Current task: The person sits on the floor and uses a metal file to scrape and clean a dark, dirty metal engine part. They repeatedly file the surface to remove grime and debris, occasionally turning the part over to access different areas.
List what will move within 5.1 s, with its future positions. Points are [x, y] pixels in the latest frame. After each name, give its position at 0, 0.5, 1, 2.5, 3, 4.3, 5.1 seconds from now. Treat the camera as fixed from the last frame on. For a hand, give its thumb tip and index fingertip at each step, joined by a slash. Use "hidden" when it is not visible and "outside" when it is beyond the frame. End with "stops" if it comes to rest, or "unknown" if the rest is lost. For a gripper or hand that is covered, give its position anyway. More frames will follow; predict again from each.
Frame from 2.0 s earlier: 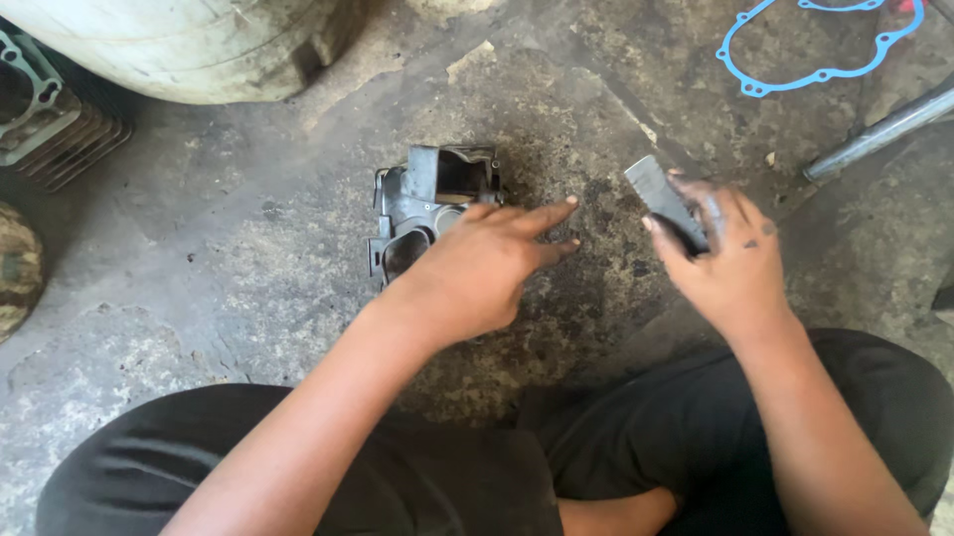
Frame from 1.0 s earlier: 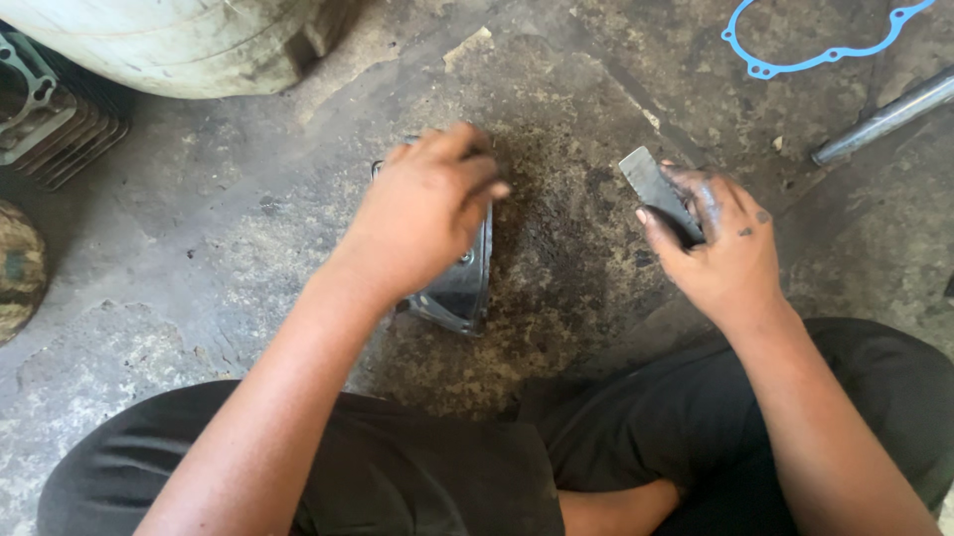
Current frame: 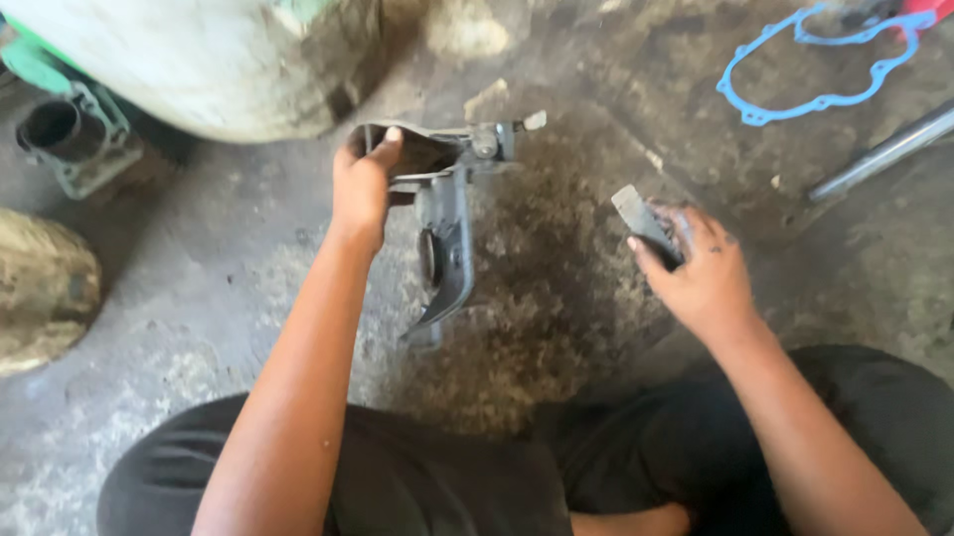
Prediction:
dark grimy engine cover: [444, 208] [453, 185] [466, 198] [590, 310] [397, 256] [162, 232] [130, 235]
flat metal file: [645, 226] [581, 304] [622, 249] [628, 241] [666, 216] [628, 300] [628, 300]
left hand: [394, 134]/[397, 134] [371, 171]/[402, 166] [403, 177]/[418, 155] [514, 317]/[517, 234] [350, 221]/[323, 180] [162, 179]/[150, 167] [156, 169]/[148, 161]
right hand: [634, 243]/[654, 213] [565, 257]/[544, 284] [594, 248]/[607, 222] [594, 241]/[622, 221] [637, 247]/[677, 219] [515, 310]/[511, 236] [427, 314]/[440, 249]

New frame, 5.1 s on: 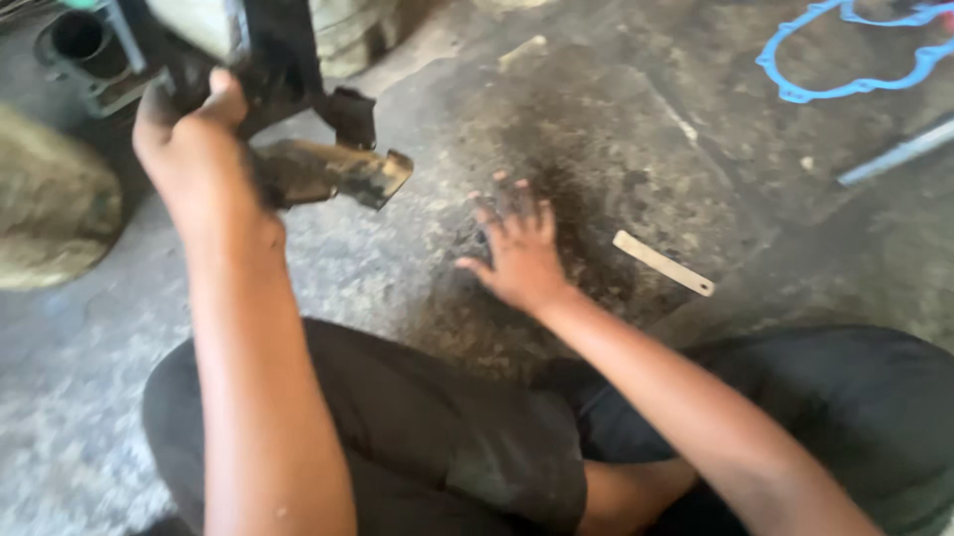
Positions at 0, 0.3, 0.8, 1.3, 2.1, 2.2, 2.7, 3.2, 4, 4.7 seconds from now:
dark grimy engine cover: [276, 97] [246, 108] [270, 100] [285, 79] [321, 69] [324, 69] [327, 71] [332, 72] [302, 58] [311, 83]
flat metal file: [663, 264] [663, 264] [663, 264] [662, 252] [694, 169] [643, 190] hidden hidden [598, 200] [547, 232]
left hand: [226, 73]/[219, 63] [191, 91]/[188, 85] [223, 91]/[219, 79] [245, 89]/[237, 70] [283, 87]/[275, 77] [286, 82]/[278, 74] [289, 94]/[282, 92] [299, 84]/[292, 81] [263, 83]/[256, 80] [274, 89]/[268, 90]
right hand: [460, 265]/[479, 199] [502, 203]/[534, 142] [487, 199]/[522, 138] [669, 272]/[701, 250] [694, 212]/[708, 198] [654, 242]/[659, 239] [626, 231]/[633, 223] [685, 243]/[689, 244] [591, 238]/[605, 245] [575, 268]/[569, 250]

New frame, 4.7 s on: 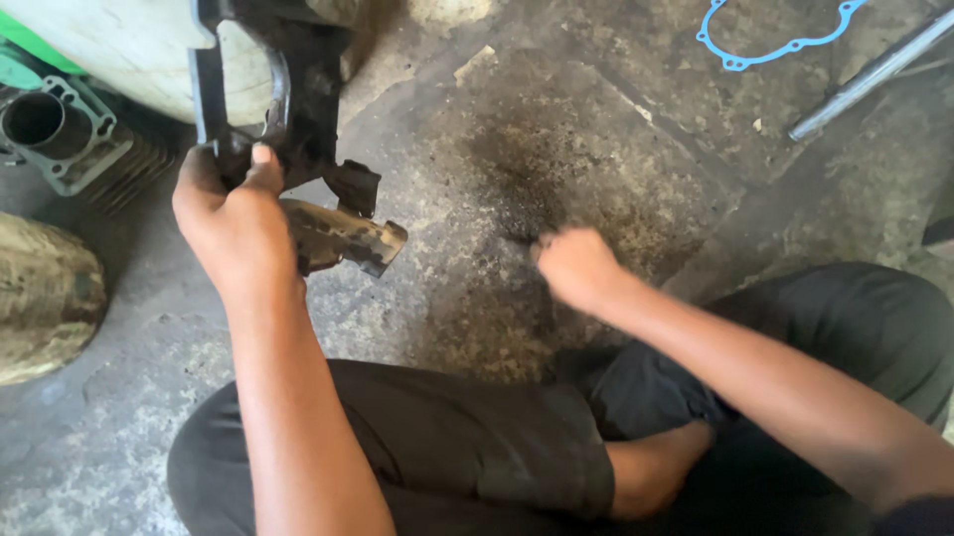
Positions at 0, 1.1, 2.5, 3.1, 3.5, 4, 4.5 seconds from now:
dark grimy engine cover: [298, 137] [299, 135] [327, 149] [363, 139] [351, 137] [361, 138] [357, 143]
flat metal file: [529, 243] hidden hidden hidden [630, 150] [624, 179] [551, 183]
left hand: [265, 146]/[259, 148] [270, 140]/[262, 133] [302, 150]/[293, 150] [335, 154]/[323, 154] [328, 158]/[315, 157] [335, 153]/[316, 156] [328, 159]/[311, 161]
right hand: [558, 273]/[550, 257] [537, 316]/[539, 314] [546, 230]/[541, 220] [563, 222]/[559, 216] [629, 186]/[639, 183] [616, 209]/[629, 213] [547, 195]/[559, 203]

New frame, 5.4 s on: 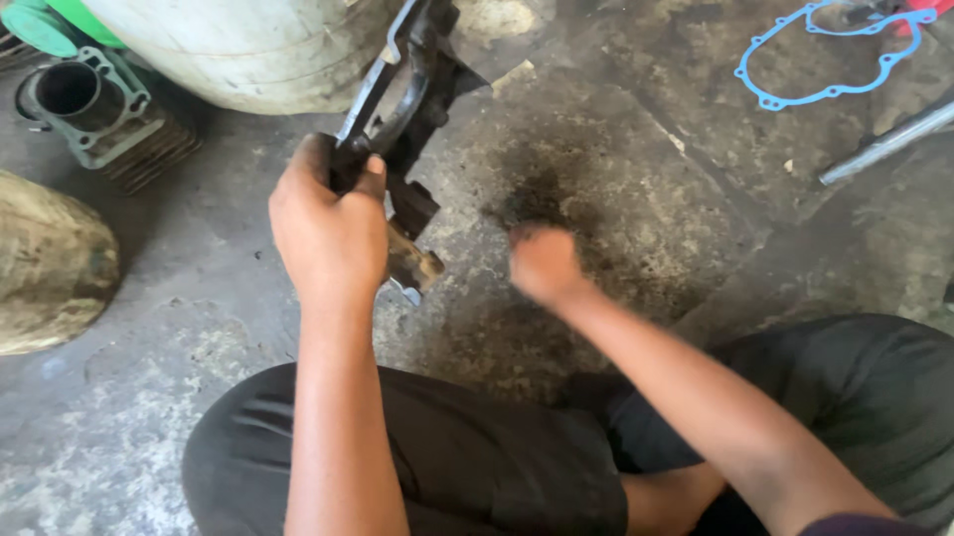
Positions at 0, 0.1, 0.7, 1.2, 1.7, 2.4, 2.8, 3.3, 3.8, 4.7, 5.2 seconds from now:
dark grimy engine cover: [402, 141] [401, 151] [408, 147] [415, 149] [414, 149] [419, 138] [403, 141] [426, 144] [434, 152] [396, 143] [409, 161]
flat metal file: [504, 226] [509, 212] [530, 210] [552, 220] [635, 216] [577, 240] [548, 196] hidden hidden hidden hidden
left hand: [374, 161]/[346, 162] [373, 164]/[346, 166] [377, 164]/[350, 166] [392, 170]/[364, 173] [386, 165]/[361, 169] [394, 152]/[366, 156] [374, 157]/[350, 157] [397, 166]/[369, 170] [402, 171]/[377, 173] [372, 158]/[348, 155] [381, 167]/[357, 171]
right hand: [518, 254]/[520, 250] [527, 235]/[530, 235] [555, 225]/[550, 218] [578, 247]/[564, 225] [629, 244]/[645, 247] [562, 258]/[579, 266] [558, 228]/[569, 227] [540, 288]/[523, 277] [556, 234]/[551, 218] [612, 272]/[592, 241] [630, 280]/[611, 256]

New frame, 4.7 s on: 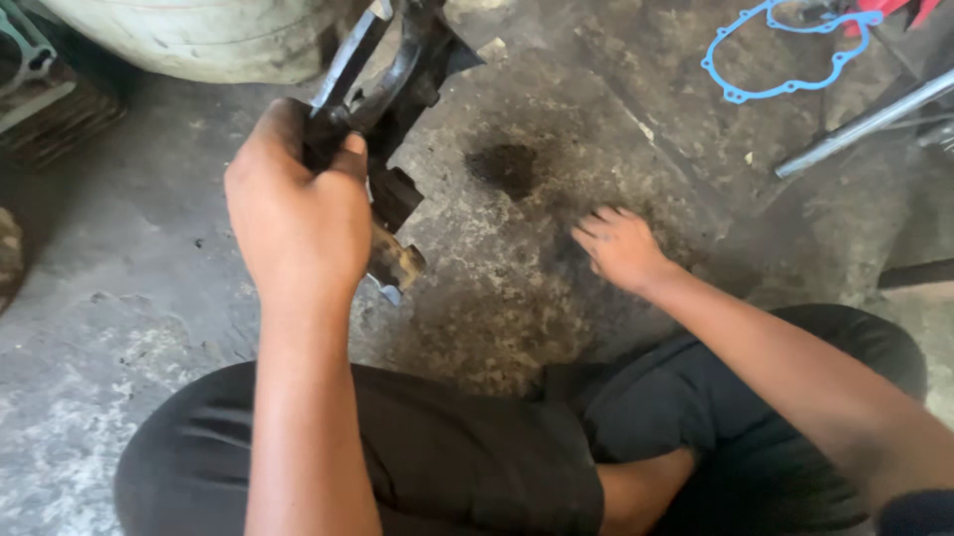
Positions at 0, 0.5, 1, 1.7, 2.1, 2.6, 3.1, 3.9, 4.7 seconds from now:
dark grimy engine cover: [383, 127] [397, 146] [411, 150] [417, 145] [415, 141] [413, 143] [420, 141] [420, 142] [430, 141]
left hand: [357, 142]/[330, 138] [367, 152]/[340, 156] [380, 153]/[353, 157] [384, 159]/[359, 158] [378, 152]/[356, 157] [374, 158]/[346, 165] [383, 154]/[358, 161] [388, 159]/[361, 159] [399, 156]/[375, 159]
right hand: [597, 265]/[578, 234] [615, 273]/[597, 249] [585, 292]/[581, 285] [611, 285]/[603, 277] [652, 252]/[667, 251] [576, 206]/[598, 218] [577, 165]/[591, 182] [580, 255]/[559, 226] [525, 258]/[508, 239]

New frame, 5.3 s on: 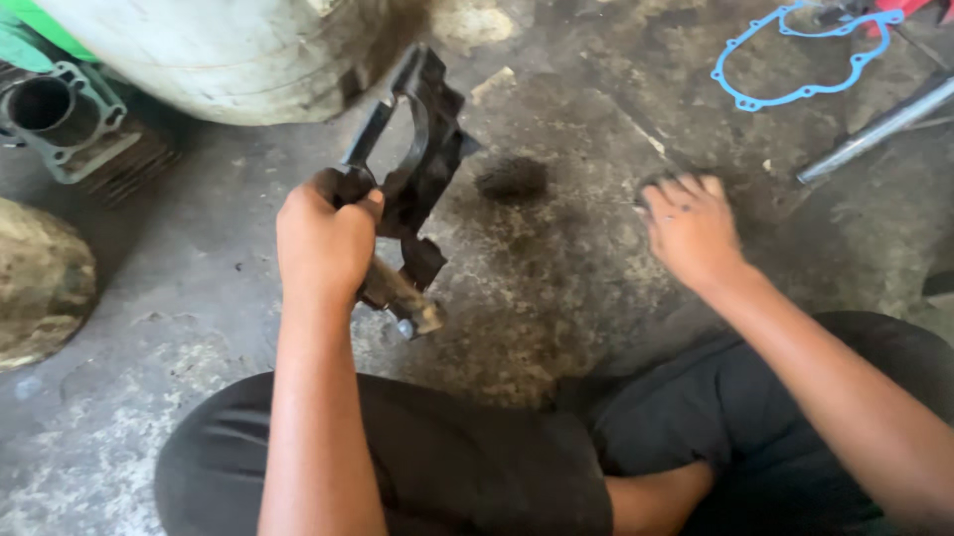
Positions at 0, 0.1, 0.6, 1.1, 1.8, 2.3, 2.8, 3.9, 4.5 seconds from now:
dark grimy engine cover: [410, 186] [425, 206] [518, 230] [535, 232] [536, 256] [539, 257] [542, 258] [535, 263] [533, 267]
flat metal file: [650, 205] [666, 211] [612, 243] [614, 270] [612, 235] [577, 271] [556, 253] [551, 244] [555, 235]
left hand: [376, 195]/[363, 186] [397, 207]/[381, 196] [510, 234]/[488, 222] [536, 243]/[503, 219] [512, 222]/[505, 227] [507, 205]/[501, 226] stops
right hand: [650, 218]/[650, 204] [676, 224]/[681, 202] [613, 255]/[600, 245] [614, 279]/[611, 270] [634, 252]/[618, 237] [590, 287]/[580, 268] [571, 282]/[548, 259] [568, 278]/[542, 254] [570, 263]/[545, 239]

